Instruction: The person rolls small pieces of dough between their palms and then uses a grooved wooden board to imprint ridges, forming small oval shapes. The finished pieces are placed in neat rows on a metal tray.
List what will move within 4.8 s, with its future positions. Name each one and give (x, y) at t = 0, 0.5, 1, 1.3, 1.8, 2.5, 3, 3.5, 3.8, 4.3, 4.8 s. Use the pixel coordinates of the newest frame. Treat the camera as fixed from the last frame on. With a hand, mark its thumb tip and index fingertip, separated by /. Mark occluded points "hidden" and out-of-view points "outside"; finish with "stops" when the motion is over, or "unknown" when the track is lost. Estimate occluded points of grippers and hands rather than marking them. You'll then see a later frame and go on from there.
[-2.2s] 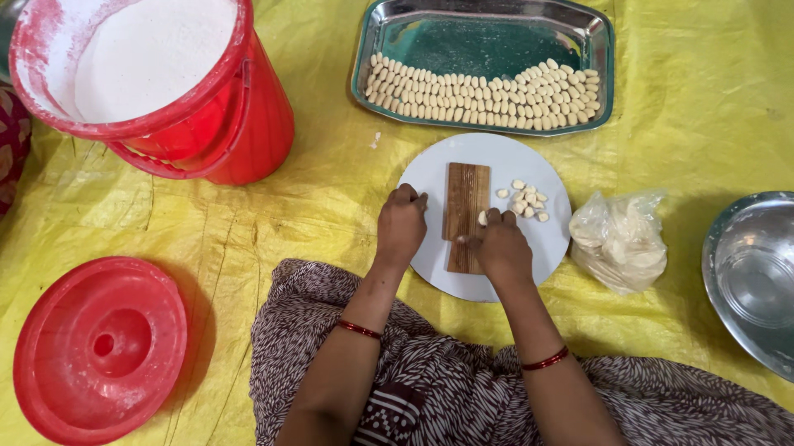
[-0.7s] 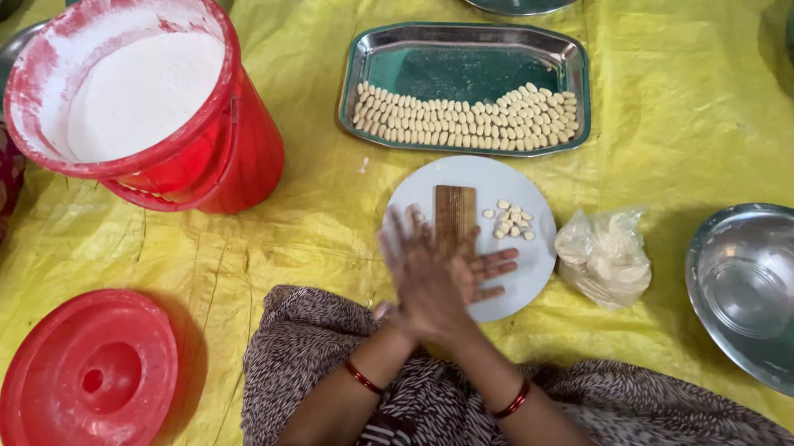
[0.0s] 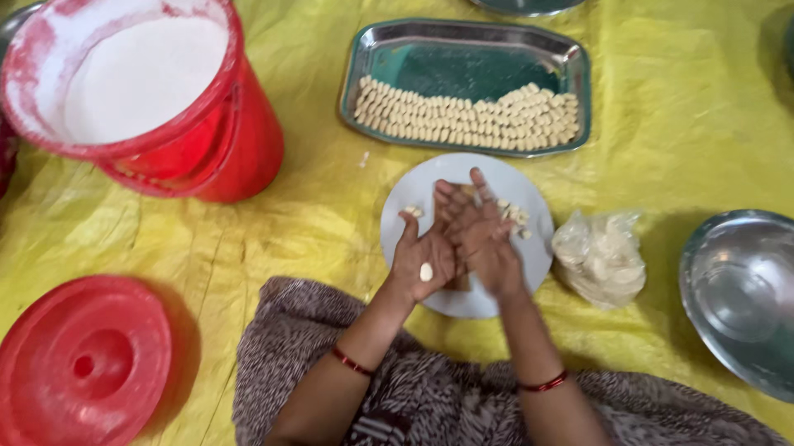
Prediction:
small oval dough piece: (426, 271) (409, 264) (485, 218) (454, 220) (458, 217) (462, 201) (502, 101) (501, 105) hidden hidden hidden
small oval dough piece: hidden hidden hidden hidden hidden hidden hidden hidden (512, 209) (434, 225) hidden
left hand: (398, 208)/(463, 208) (366, 204)/(423, 184) (460, 256)/(456, 219) (451, 274)/(443, 221) (453, 257)/(449, 226) (453, 242)/(449, 239) (461, 239)/(451, 240) (456, 241)/(452, 238) (447, 236)/(451, 220) (417, 195)/(461, 185) (395, 191)/(450, 174)
right hand: (448, 229)/(444, 191) (422, 268)/(423, 249) (479, 221)/(481, 208) (457, 222)/(458, 216) (457, 215)/(469, 193) (469, 202)/(469, 195) (498, 90)/(511, 93) (514, 110)/(519, 107) (515, 213)/(521, 202) (440, 226)/(443, 200) (389, 275)/(397, 204)

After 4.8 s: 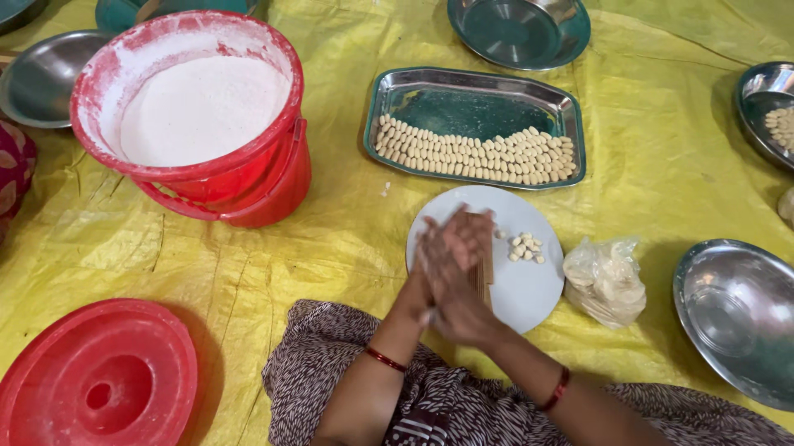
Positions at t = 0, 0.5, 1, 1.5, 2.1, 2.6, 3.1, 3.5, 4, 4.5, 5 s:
small oval dough piece: hidden hidden hidden hidden hidden hidden hidden (453, 287) (462, 267) (474, 247) (471, 245)
left hand: (421, 218)/(470, 204) (422, 222)/(468, 214) (402, 224)/(454, 211) (404, 224)/(458, 207) (446, 268)/(468, 232) (473, 274)/(489, 243) (456, 265)/(484, 272) (417, 231)/(476, 215) (413, 221)/(443, 215) (479, 293)/(457, 259) (473, 293)/(467, 287)
right hand: (419, 297)/(427, 230) (431, 312)/(444, 245) (434, 324)/(441, 259) (437, 313)/(445, 258) (443, 276)/(458, 218) (428, 304)/(434, 246) (428, 327)/(414, 263) (471, 268)/(468, 255) (471, 270)/(473, 257) (473, 249)/(477, 243) (470, 242)/(480, 225)

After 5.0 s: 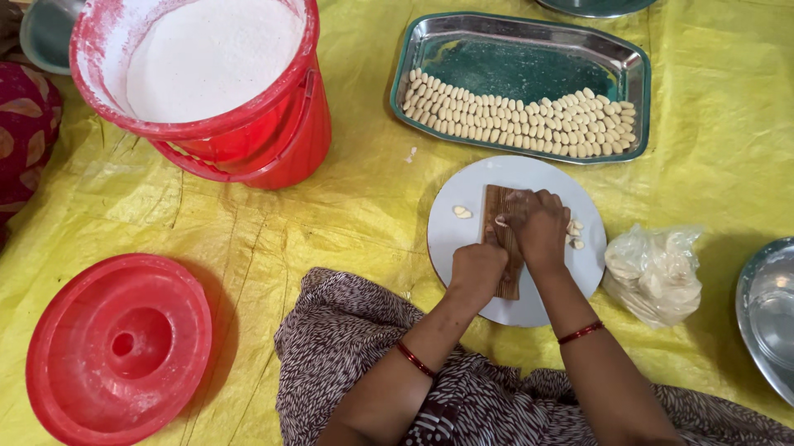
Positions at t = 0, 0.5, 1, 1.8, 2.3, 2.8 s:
small oval dough piece: (501, 221) (506, 208) (543, 142) (540, 107) hidden hidden
left hand: (499, 272)/(492, 266) (504, 278)/(492, 271) (498, 254)/(499, 251) (507, 255)/(505, 249) (511, 244)/(510, 240) (481, 202)/(492, 197)
right hand: (501, 218)/(513, 200) (510, 198)/(516, 197) (538, 155)/(545, 148) (536, 104)/(551, 99) (586, 202)/(582, 193) (565, 240)/(572, 228)

